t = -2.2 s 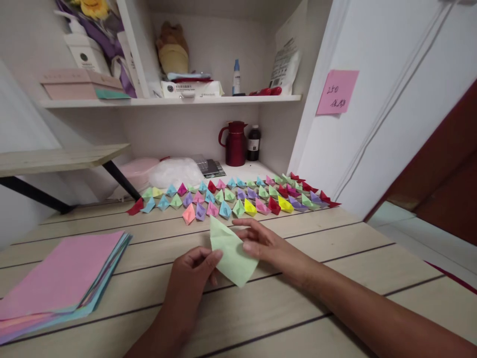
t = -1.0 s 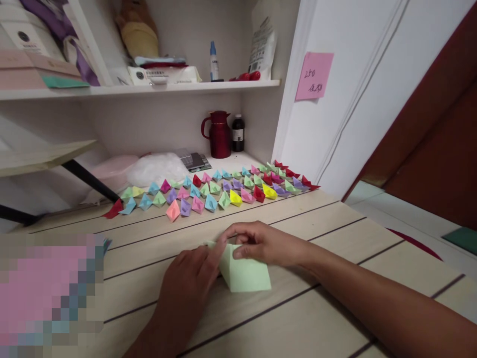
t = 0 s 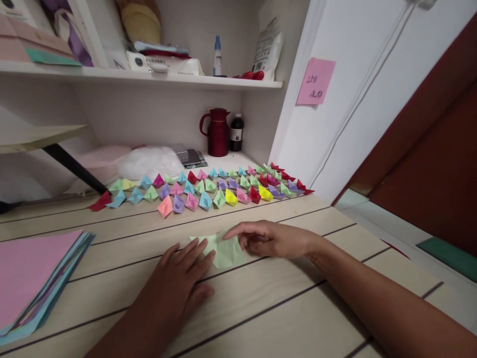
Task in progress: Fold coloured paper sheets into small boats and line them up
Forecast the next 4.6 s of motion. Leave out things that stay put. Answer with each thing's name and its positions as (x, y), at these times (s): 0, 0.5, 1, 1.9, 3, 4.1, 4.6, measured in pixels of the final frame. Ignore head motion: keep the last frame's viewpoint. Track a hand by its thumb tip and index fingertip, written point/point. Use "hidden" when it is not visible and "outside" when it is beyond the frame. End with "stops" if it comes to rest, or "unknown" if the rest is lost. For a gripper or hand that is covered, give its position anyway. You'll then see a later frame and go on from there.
light green folded paper: (222, 252) (217, 252) (217, 252) (214, 251) (207, 230) (196, 240) (204, 249)
left hand: (210, 289)/(217, 257) (217, 306)/(222, 264) (213, 289)/(221, 255) (206, 299)/(221, 266) (172, 238)/(175, 236) (195, 253)/(197, 257) (189, 246)/(188, 256)
right hand: (253, 253)/(225, 241) (235, 256)/(234, 251) (224, 250)/(233, 243) (233, 247)/(224, 233) (209, 231)/(224, 231) (195, 266)/(201, 240) (197, 250)/(210, 247)

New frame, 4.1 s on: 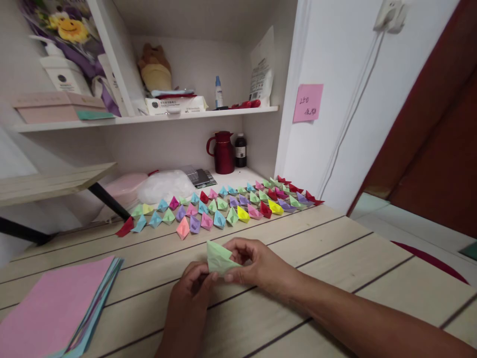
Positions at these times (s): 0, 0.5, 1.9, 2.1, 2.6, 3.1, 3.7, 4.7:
light green folded paper: (220, 259) (228, 266) (240, 286) (238, 300) (241, 295) (238, 299) (238, 302) (238, 297)
left hand: (220, 271)/(221, 276) (214, 264)/(214, 274) (227, 277)/(226, 287) (215, 270)/(212, 254) (217, 289)/(223, 267) (216, 291)/(220, 274) (212, 293)/(227, 275) (204, 307)/(229, 294)
right hand: (223, 283)/(224, 258) (224, 268)/(233, 264) (242, 284)/(233, 270) (238, 279)/(236, 272) (240, 280)/(234, 274) (235, 286)/(225, 284) (240, 285)/(226, 290) (254, 281)/(223, 286)

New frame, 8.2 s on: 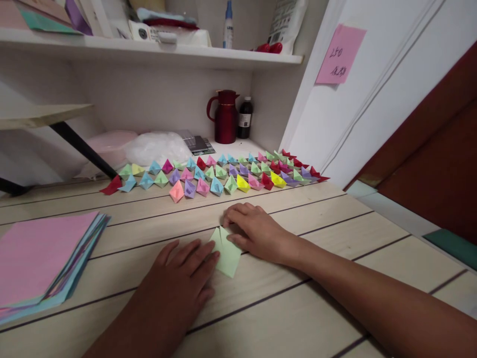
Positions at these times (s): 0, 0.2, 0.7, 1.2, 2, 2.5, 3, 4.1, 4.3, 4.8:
light green folded paper: (226, 252) (227, 252) (221, 258) (221, 277) (218, 249) (210, 240) (216, 241) (214, 249) (210, 248) (207, 250)
left hand: (208, 284)/(220, 261) (209, 283)/(222, 256) (208, 268)/(222, 259) (207, 262)/(207, 238) (215, 250)/(209, 248) (198, 237)/(197, 246) (200, 238)/(197, 246) (193, 258)/(212, 252) (192, 258)/(211, 253) (191, 253)/(211, 236)
right hand: (230, 239)/(228, 233) (234, 236)/(222, 223) (222, 244)/(217, 232) (218, 257)/(218, 254) (212, 237)/(217, 238) (211, 248)/(213, 225) (210, 244)/(214, 235) (229, 255)/(220, 252) (223, 248)/(224, 247) (216, 244)/(224, 239)

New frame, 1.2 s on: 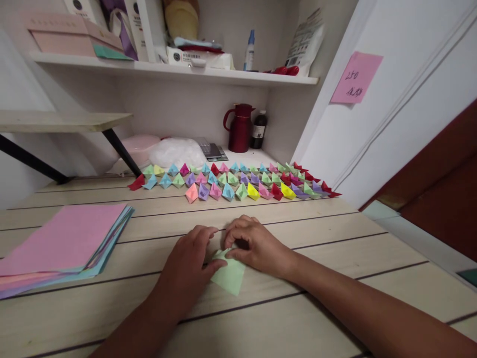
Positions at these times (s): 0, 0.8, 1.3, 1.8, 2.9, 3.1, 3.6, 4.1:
light green folded paper: (230, 272) (230, 246) (224, 236) (228, 238) (225, 247) (221, 245) (218, 247) (225, 239)
left hand: (217, 258)/(219, 236) (227, 246)/(221, 244) (213, 232)/(211, 240) (215, 234)/(211, 241) (205, 253)/(223, 250) (205, 252)/(221, 250) (205, 247)/(223, 235) (200, 271)/(229, 256)
right hand: (227, 254)/(229, 251) (225, 234)/(229, 236) (225, 242)/(227, 223) (224, 239)/(226, 233) (238, 254)/(230, 250) (233, 248)/(234, 246) (226, 243)/(233, 240) (247, 225)/(243, 220)

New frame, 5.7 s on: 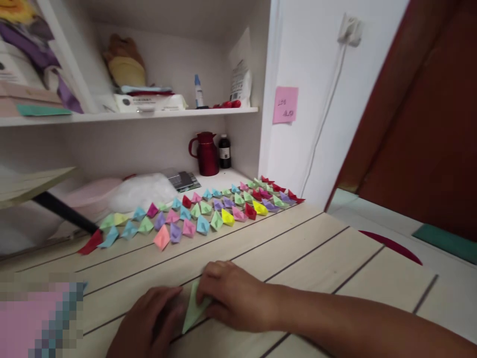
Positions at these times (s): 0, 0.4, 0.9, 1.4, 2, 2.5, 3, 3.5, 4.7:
light green folded paper: (194, 306) (194, 310) (195, 303) (196, 299) (194, 296) (192, 302) (203, 316) (207, 313) (205, 312)
right hand: (207, 316)/(198, 305) (209, 319)/(193, 305) (198, 322)/(192, 306) (188, 295)/(201, 300) (202, 273)/(196, 292) (198, 310)/(190, 278) (195, 332)/(186, 284) (205, 321)/(200, 302) (211, 308)/(212, 301)

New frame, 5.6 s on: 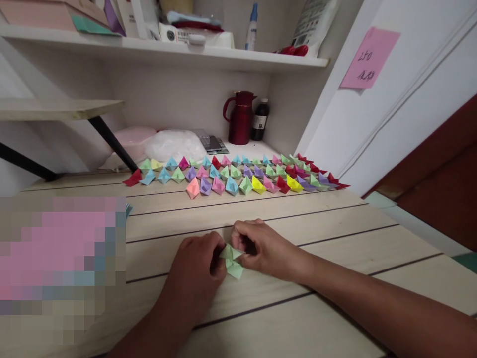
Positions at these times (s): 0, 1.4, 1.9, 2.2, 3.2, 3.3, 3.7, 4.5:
light green folded paper: (232, 261) (237, 238) (259, 213) (253, 219) (235, 252) (234, 256) (231, 261) (235, 270)
left hand: (215, 261)/(221, 260) (220, 232)/(225, 237) (223, 235)/(230, 240) (223, 238)/(228, 237) (211, 253)/(222, 251) (210, 251)/(221, 251) (215, 243)/(215, 237) (219, 255)/(225, 250)
right hand: (245, 257)/(242, 250) (235, 235)/(237, 236) (248, 218)/(245, 219) (245, 215)/(241, 226) (253, 250)/(240, 243) (252, 254)/(238, 248) (247, 259)/(234, 258) (254, 266)/(243, 280)

